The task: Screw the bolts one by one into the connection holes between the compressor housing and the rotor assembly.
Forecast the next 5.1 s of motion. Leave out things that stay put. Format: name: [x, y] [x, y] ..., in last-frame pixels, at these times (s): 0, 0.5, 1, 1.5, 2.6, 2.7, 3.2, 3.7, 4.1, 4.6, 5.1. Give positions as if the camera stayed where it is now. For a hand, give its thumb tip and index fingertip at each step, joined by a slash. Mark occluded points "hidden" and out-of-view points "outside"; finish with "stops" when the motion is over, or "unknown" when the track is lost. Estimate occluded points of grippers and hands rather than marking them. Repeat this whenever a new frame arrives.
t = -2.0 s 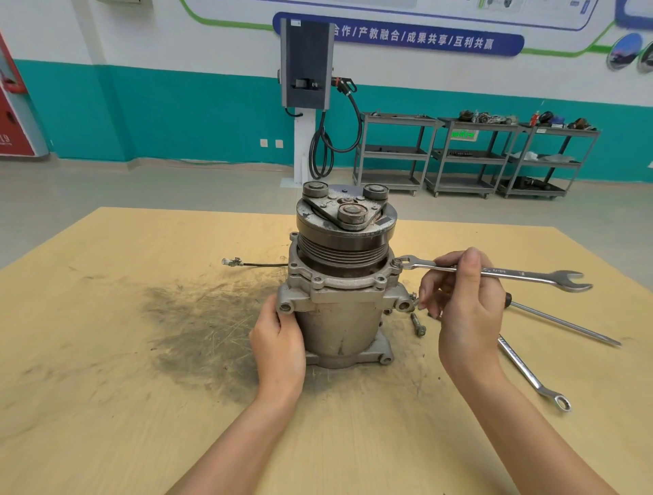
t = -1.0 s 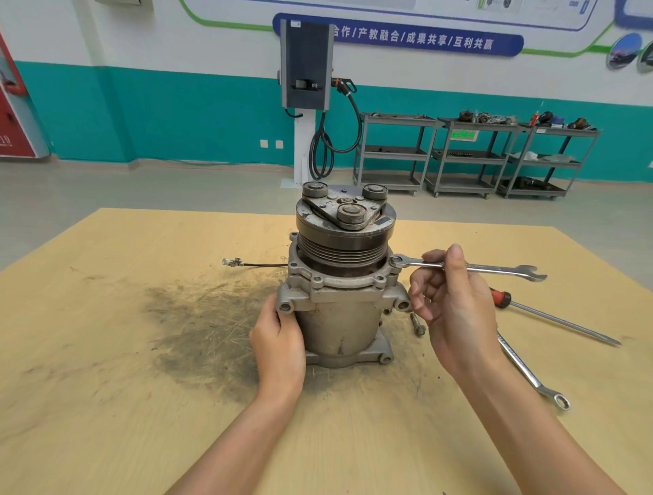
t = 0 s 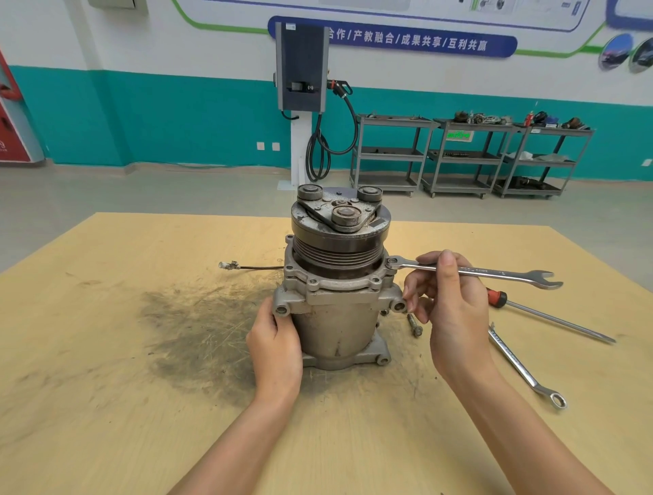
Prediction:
open-end wrench: [473, 272] [487, 261] [481, 327] [468, 332] [479, 344] [479, 344] hidden hidden hidden hidden hidden
steel bolt: hidden hidden [420, 303] [420, 303] [418, 259] [412, 254] [383, 266] stops
left hand: [279, 299]/[298, 298] [278, 301]/[297, 299] [271, 303]/[279, 290] [279, 299]/[280, 289] [273, 304]/[279, 292] [274, 304]/[280, 290] [274, 307]/[282, 291] stops
right hand: [447, 251]/[419, 263] [466, 241]/[432, 254] [472, 320]/[489, 343] [462, 304]/[482, 319] [409, 260]/[419, 253] [400, 258]/[409, 246] [372, 274]/[375, 262] [357, 267]/[387, 268] [362, 270]/[387, 274] [360, 268]/[386, 273] [361, 269]/[380, 270]

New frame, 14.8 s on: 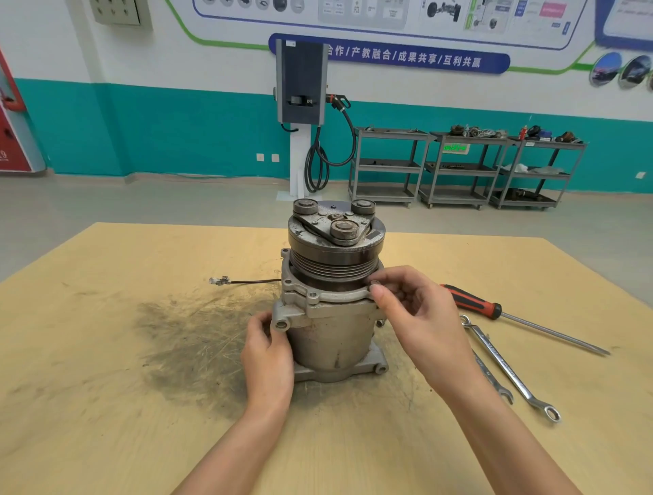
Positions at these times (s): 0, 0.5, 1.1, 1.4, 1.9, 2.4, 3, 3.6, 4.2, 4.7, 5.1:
right hand: [367, 287]/[366, 282] [363, 286]/[370, 287] [361, 286]/[376, 289] [361, 284]/[375, 291] [360, 286]/[377, 290] [362, 292]/[370, 286] [363, 288]/[370, 287] [362, 287]/[375, 287] [366, 291]/[366, 285] stops

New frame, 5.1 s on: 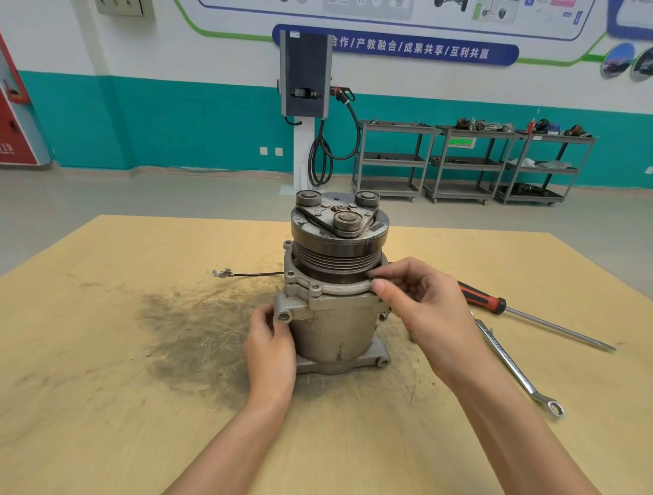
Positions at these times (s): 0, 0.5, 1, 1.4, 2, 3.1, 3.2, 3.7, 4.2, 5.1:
open-end wrench: [489, 357] [489, 357] [489, 357] [476, 347] [491, 287] [422, 255] [422, 254] [457, 282] [455, 320] [451, 325]
right hand: [369, 281]/[369, 279] [370, 279]/[370, 275] [450, 252]/[449, 252] [476, 346]/[483, 348] [472, 289]/[475, 288] [418, 252]/[407, 256] [419, 251]/[408, 256] [436, 275]/[424, 279] [420, 297]/[417, 297] [413, 302]/[407, 294]

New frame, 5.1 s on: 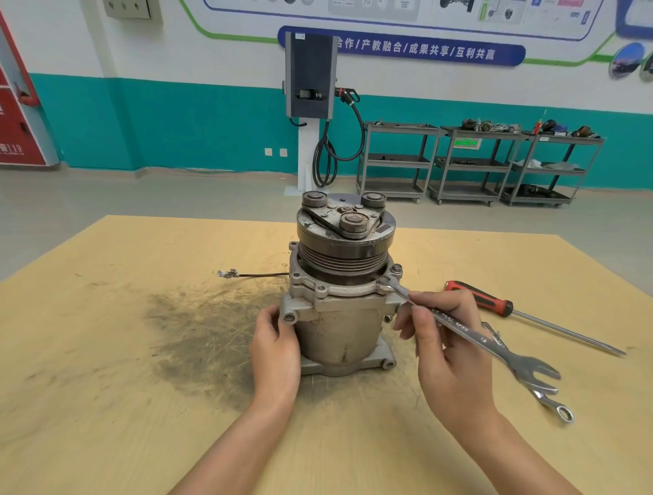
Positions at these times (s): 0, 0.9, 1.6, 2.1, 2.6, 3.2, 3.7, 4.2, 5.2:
open-end wrench: [462, 329] [466, 296] [471, 307] [471, 310] [472, 308] [471, 305] [472, 311] [461, 294] [471, 304]
right hand: [420, 305]/[413, 297] [439, 286]/[421, 286] [441, 288]/[419, 294] [437, 290]/[418, 295] [440, 290]/[418, 295] [439, 290]/[418, 294] [450, 285]/[418, 292] [454, 279]/[419, 284] [450, 287]/[421, 293]

